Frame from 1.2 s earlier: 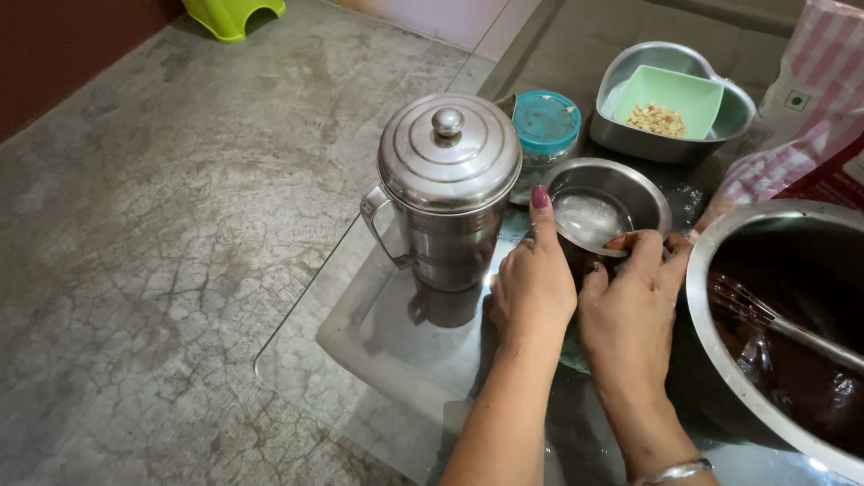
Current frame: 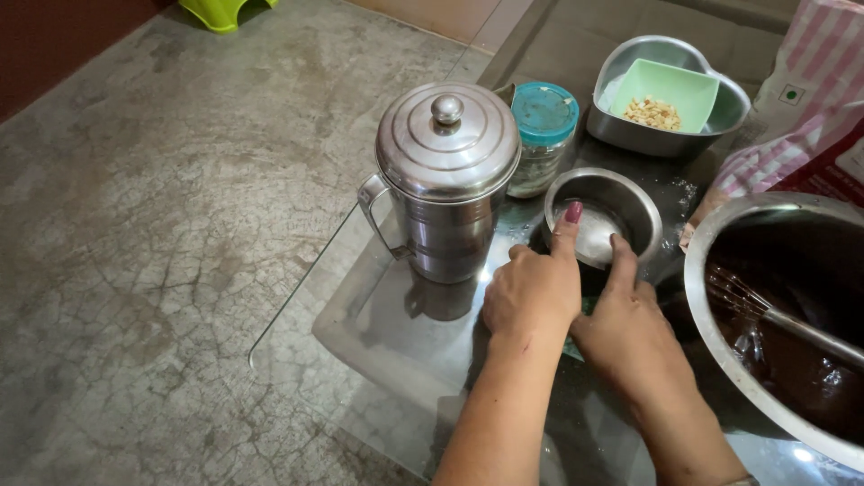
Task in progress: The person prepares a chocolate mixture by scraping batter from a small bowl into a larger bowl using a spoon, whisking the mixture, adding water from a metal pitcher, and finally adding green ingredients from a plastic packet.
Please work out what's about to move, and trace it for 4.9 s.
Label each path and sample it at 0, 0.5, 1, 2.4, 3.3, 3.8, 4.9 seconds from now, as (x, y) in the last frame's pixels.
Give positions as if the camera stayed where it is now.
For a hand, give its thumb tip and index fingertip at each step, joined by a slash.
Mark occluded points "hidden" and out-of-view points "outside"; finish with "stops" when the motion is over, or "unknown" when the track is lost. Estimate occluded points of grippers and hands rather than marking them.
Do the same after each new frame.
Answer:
clear plastic packet of green ingredients: (578, 331) (601, 310) (683, 234) (847, 206) outside outside (769, 201)
left hand: (574, 211)/(518, 263) (588, 182)/(564, 239) (690, 191)/(658, 160) (829, 218)/(761, 161) (826, 211)/(817, 158) (828, 241)/(844, 182) (748, 200)/(724, 182)
right hand: (567, 309)/(630, 239) (598, 286)/(624, 245) (723, 241)/(694, 223) (836, 245)/(790, 234) (819, 238)/(772, 227) (803, 245)/(763, 240) (798, 259)/(734, 264)

